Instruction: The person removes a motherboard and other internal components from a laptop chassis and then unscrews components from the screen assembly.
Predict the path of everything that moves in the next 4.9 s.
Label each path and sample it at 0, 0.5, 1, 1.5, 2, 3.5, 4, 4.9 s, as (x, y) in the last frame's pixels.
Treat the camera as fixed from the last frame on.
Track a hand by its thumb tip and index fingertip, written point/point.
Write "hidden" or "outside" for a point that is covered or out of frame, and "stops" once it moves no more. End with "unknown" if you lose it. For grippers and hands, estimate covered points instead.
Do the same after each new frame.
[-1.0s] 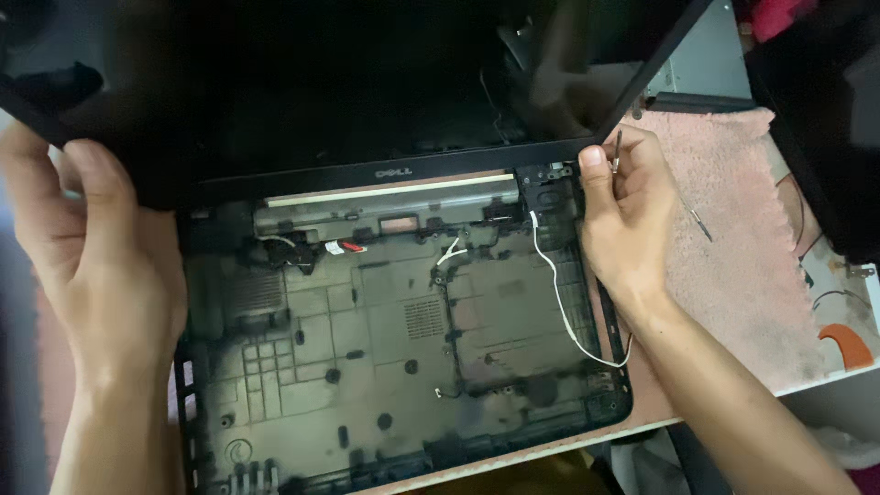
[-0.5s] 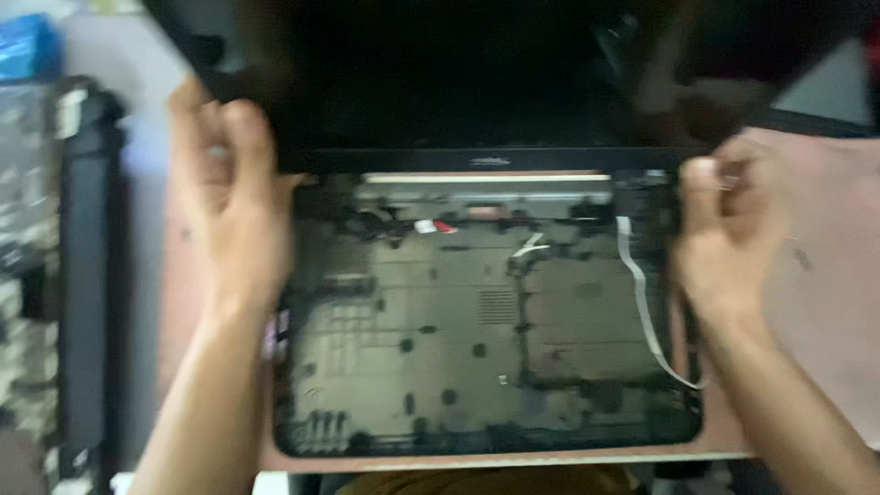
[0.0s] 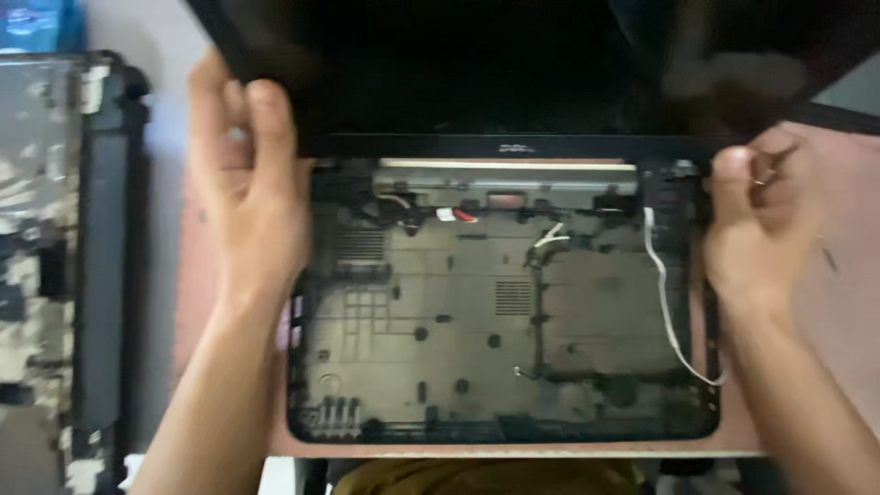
black Dell laptop screen lid: (520, 55) (528, 55) (518, 45) (536, 8) (519, 28) (531, 309) (519, 308) (519, 308)
small metal screwdriver: (765, 175) (770, 159) (768, 162) (875, 109) (825, 131) hidden (867, 254) (685, 128)
left hand: (266, 97)/(252, 52) (268, 113)/(239, 52) (294, 111)/(258, 73) (314, 112)/(245, 26) (307, 157)/(291, 130) (252, 238)/(251, 264) (239, 212)/(303, 185) (414, 158)/(400, 169)
right hand: (738, 153)/(742, 175) (736, 150)/(739, 170) (732, 151)/(744, 177) (770, 100)/(821, 34) (762, 150)/(815, 105) (783, 265)/(735, 264) outside/(834, 214) (627, 154)/(635, 164)

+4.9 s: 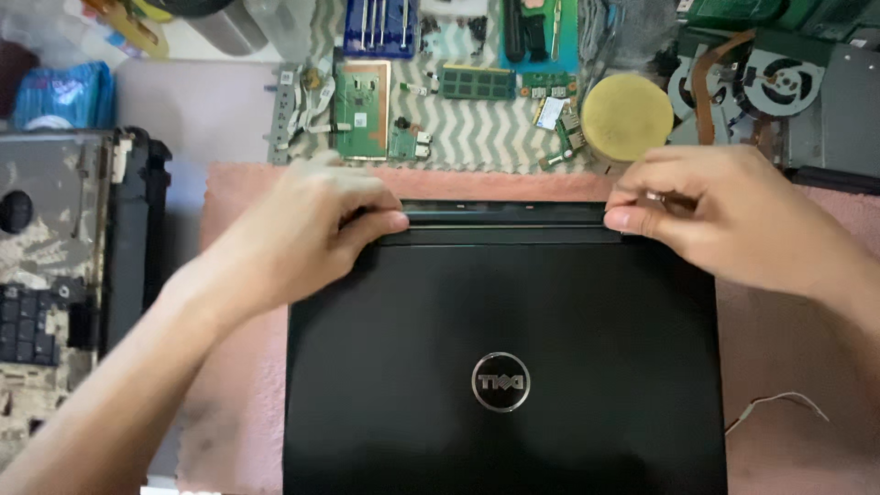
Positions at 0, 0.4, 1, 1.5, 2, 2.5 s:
long black plastic hinge cover: (506, 231) (501, 236) (513, 225) (542, 223) outside outside
small metal screwdriver: (667, 201) (660, 190) (674, 197) (863, 264) outside outside
left hand: (403, 228)/(391, 236) (400, 245)/(383, 268) (412, 242)/(397, 283) (407, 195)/(450, 209) (551, 284)/(555, 270) (536, 255)/(570, 212)
right hand: (612, 224)/(621, 231) (616, 231)/(617, 239) (629, 223)/(614, 224) (776, 270)/(760, 233) outside outside

